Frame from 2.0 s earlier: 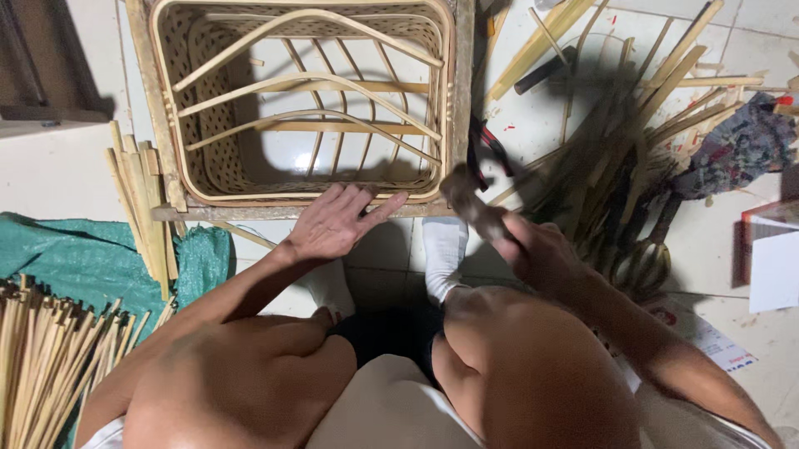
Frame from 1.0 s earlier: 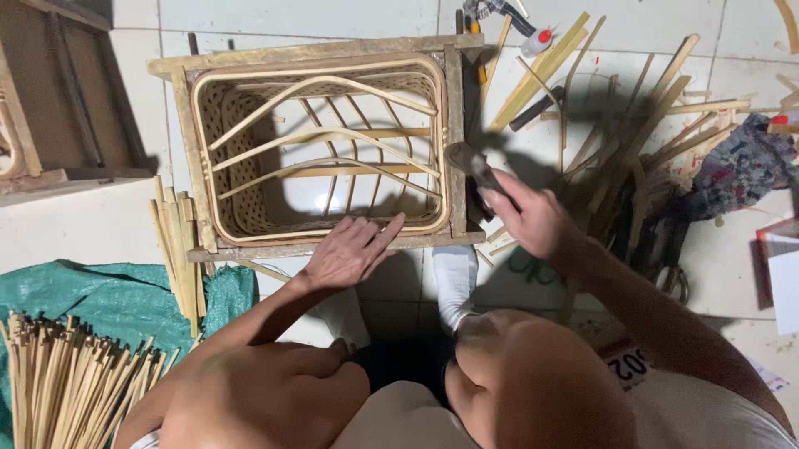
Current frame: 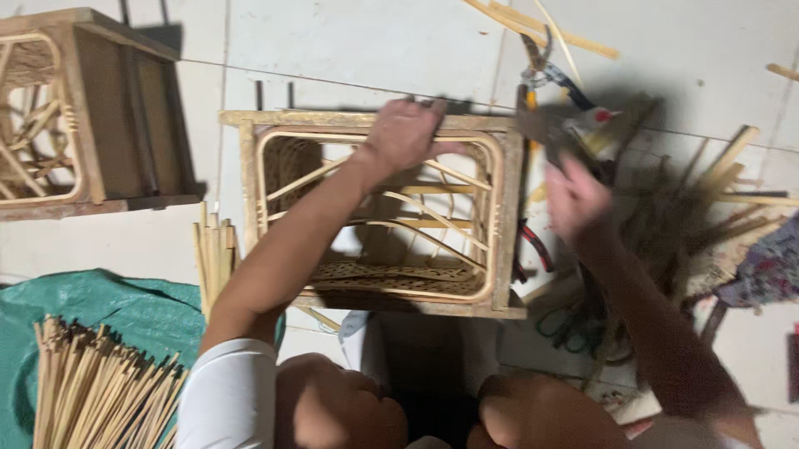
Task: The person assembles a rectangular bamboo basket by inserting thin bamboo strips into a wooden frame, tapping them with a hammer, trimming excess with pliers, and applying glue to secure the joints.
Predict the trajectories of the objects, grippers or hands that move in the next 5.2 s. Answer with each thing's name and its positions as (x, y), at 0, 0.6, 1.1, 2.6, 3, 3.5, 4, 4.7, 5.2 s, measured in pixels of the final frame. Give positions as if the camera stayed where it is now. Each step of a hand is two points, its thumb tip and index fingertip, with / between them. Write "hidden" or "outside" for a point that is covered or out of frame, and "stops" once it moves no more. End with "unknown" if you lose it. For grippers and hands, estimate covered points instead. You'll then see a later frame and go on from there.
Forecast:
bamboo basket in wooden frame: (377, 212) (337, 202) (360, 219) (357, 216) (355, 214) (353, 226) (369, 232) (355, 220) (372, 220)
hammer: (556, 152) (592, 252) (566, 268) (566, 268) (566, 268) (566, 268) (580, 253) (478, 155) (463, 130)
red-handled pliers: (529, 243) (529, 243) (534, 235) (453, 204) (461, 203) (540, 242) (532, 233) stops
left hand: (463, 156)/(438, 106) (450, 143)/(415, 110) (461, 147)/(432, 102) (453, 148)/(441, 89) (449, 155)/(428, 103) (425, 154)/(378, 130) (418, 154)/(377, 124) (427, 155)/(376, 132) (423, 146)/(384, 115)
right hand: (552, 180)/(556, 158) (576, 260)/(599, 245) (533, 256)/(542, 256) (457, 231)/(443, 227) (468, 244)/(454, 220) (533, 268)/(552, 264) (563, 266)/(593, 255) (483, 169)/(480, 145) (470, 148)/(471, 137)

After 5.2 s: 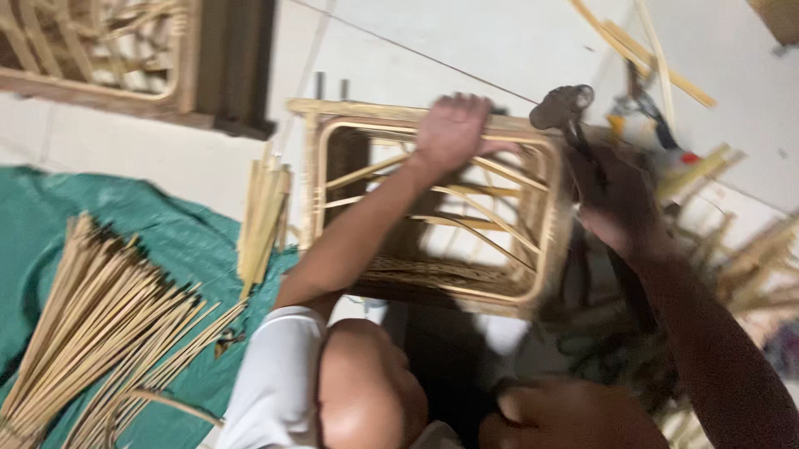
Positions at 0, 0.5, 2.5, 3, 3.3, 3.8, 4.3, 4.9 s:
bamboo basket in wooden frame: (431, 210) (454, 208) (449, 226) (436, 187) (435, 198) (434, 200) (445, 197) (438, 204)
hammer: (581, 143) (347, 112) (609, 265) stops
thin bamboo strip: (662, 65) (662, 65) hidden (560, 205) (534, 209) (539, 220) (535, 207) (528, 214)
left hand: (516, 151)/(479, 114) (491, 121)/(486, 103) (388, 296)/(409, 262) (450, 285)/(450, 260) (469, 304)/(457, 271) (468, 299)/(468, 272) (490, 269)/(491, 238) (509, 150)/(507, 105)
right hand: (573, 162)/(572, 153) (353, 124)/(354, 103) unknown

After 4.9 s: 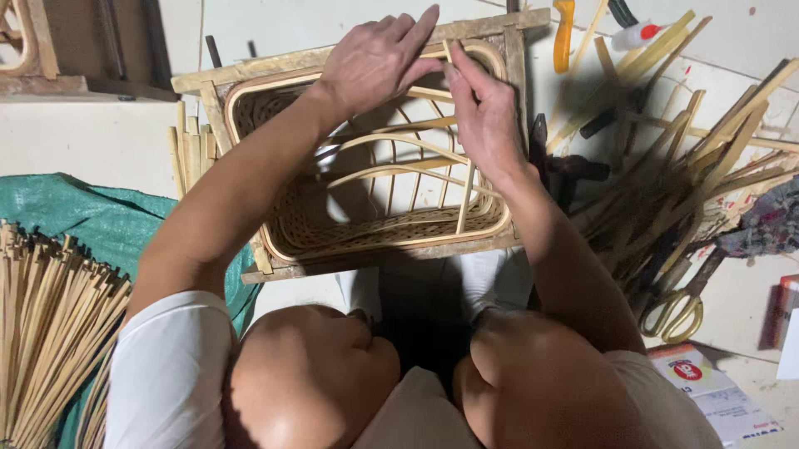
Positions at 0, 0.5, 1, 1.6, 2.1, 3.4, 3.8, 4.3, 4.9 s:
bamboo basket in wooden frame: (368, 150) (363, 140) (361, 141) (359, 162) (374, 146) (380, 134) (379, 133) (377, 136) (365, 127)
thin bamboo strip: (469, 143) (479, 146) (474, 139) (486, 126) stops
thin bamboo strip: (584, 47) (584, 47) (584, 47) (584, 47) (561, 70) (442, 130) (439, 130) (431, 127) (427, 133)
left hand: (437, 67)/(426, 6) (404, 61)/(448, 31) (403, 64)/(445, 34) (380, 95)/(351, 25) (381, 83)/(343, 31) (392, 243)/(389, 217) (389, 244)/(387, 217) (383, 59)/(379, 20) (381, 58)/(402, 29)
right hand: (449, 67)/(453, 35) (450, 77)/(445, 51) (443, 92)/(442, 62) (552, 77)/(552, 60) (552, 78)/(571, 76) (444, 53)/(443, 26) (442, 53)/(450, 23) (412, 66)/(412, 37) (405, 104)/(404, 69)

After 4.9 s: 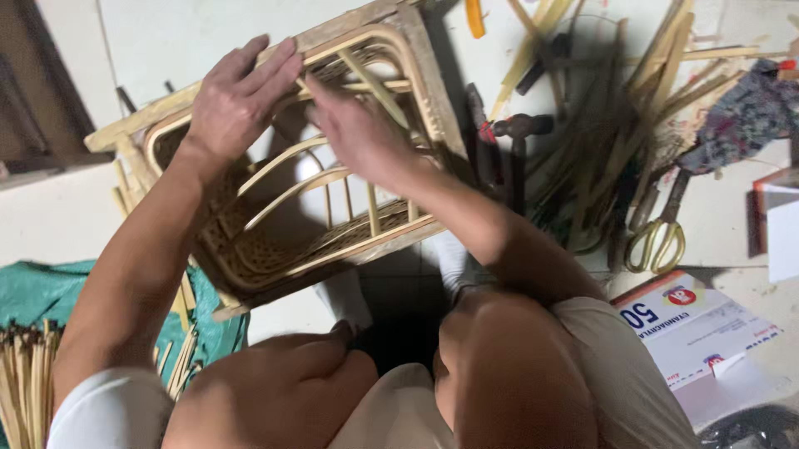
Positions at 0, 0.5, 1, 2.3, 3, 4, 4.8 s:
bamboo basket in wooden frame: (300, 156) (315, 147) (335, 137) (331, 153) (342, 146) (343, 125) (326, 124)
thin bamboo strip: (356, 150) (371, 112) stops
thin bamboo strip: (544, 50) (540, 35) (480, 167) (340, 165) (341, 124) stops
thin bamboo strip: hidden hidden hidden hidden (583, 13) (307, 156) (314, 158)
left hand: (294, 86)/(302, 54) (281, 280)/(312, 234) (325, 249)/(330, 237) (253, 112)/(277, 77) (317, 284)/(312, 252) (335, 259)/(316, 241) unknown
right hand: (328, 126)/(321, 90) (530, 40)/(539, 35) (496, 29)/(489, 1) (315, 147)/(306, 116) outside (258, 92)/(256, 59) (265, 96)/(256, 64)

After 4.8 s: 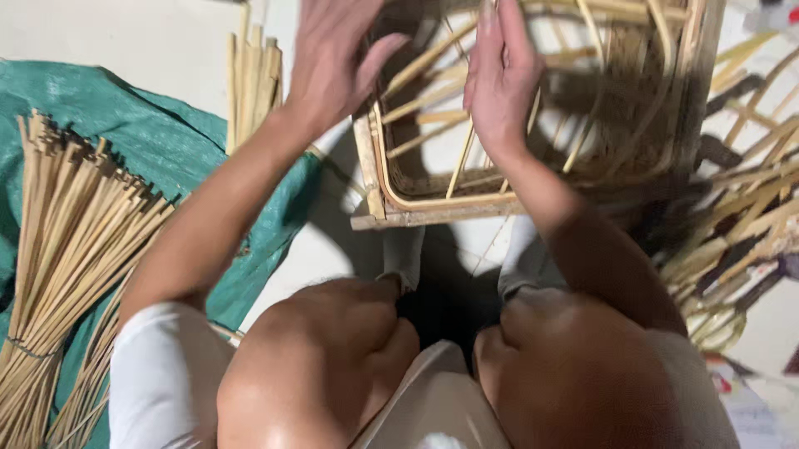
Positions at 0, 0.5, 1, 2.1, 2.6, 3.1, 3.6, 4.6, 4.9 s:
bamboo basket in wooden frame: (531, 87) (532, 82) (533, 78) hidden (511, 95) (513, 103) (526, 97) (528, 90) (529, 83)
hammer: (709, 168) (709, 168) (709, 168) (709, 168) (709, 168) (735, 227) (602, 259) (444, 259) (376, 227)
thin bamboo strip: (473, 112) (470, 99) (461, 95) (461, 105) (455, 95) stops
right hand: (492, 24)/outside (481, 10)/outside (458, 17)/outside (443, 40)/outside (714, 217)/(727, 222) (697, 228)/(697, 236) (598, 264)/(595, 249) (475, 267)/(468, 234) (414, 241)/(399, 190)

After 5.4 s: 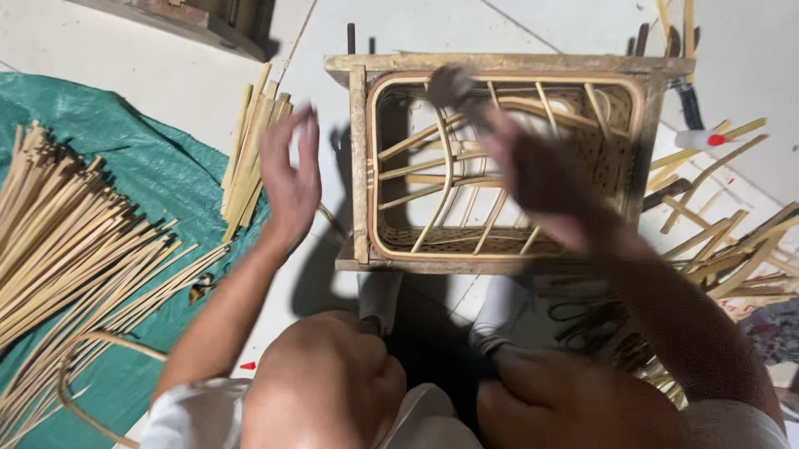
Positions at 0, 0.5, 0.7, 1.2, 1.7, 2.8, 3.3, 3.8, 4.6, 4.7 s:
bamboo basket in wooden frame: (499, 166) (527, 157) (505, 162) (497, 158) (500, 156) (510, 163) (492, 165) (499, 122) (484, 81) (473, 57)
hammer: (478, 115) (537, 70) (597, 58) (677, 78) (673, 99) (560, 297) (640, 333) (574, 304) stops
left hand: (316, 128)/(312, 111) outside/(431, 33) (471, 1)/(429, 43) (500, 6)/(451, 50) (456, 229)/(453, 209) (393, 246)/(449, 246) (413, 255)/(455, 256) (373, 192)/(409, 177) (399, 113)/(364, 73) (383, 79)/(346, 31)
right hand: (489, 139)/(471, 121) (554, 91)/(544, 74) (595, 82)/(578, 84) (682, 97)/(668, 81) (690, 116)/(682, 99) (583, 328)/(587, 293) (642, 352)/(660, 340) (585, 334)/(602, 330) (698, 108)/(696, 111) (671, 119)/(668, 123)

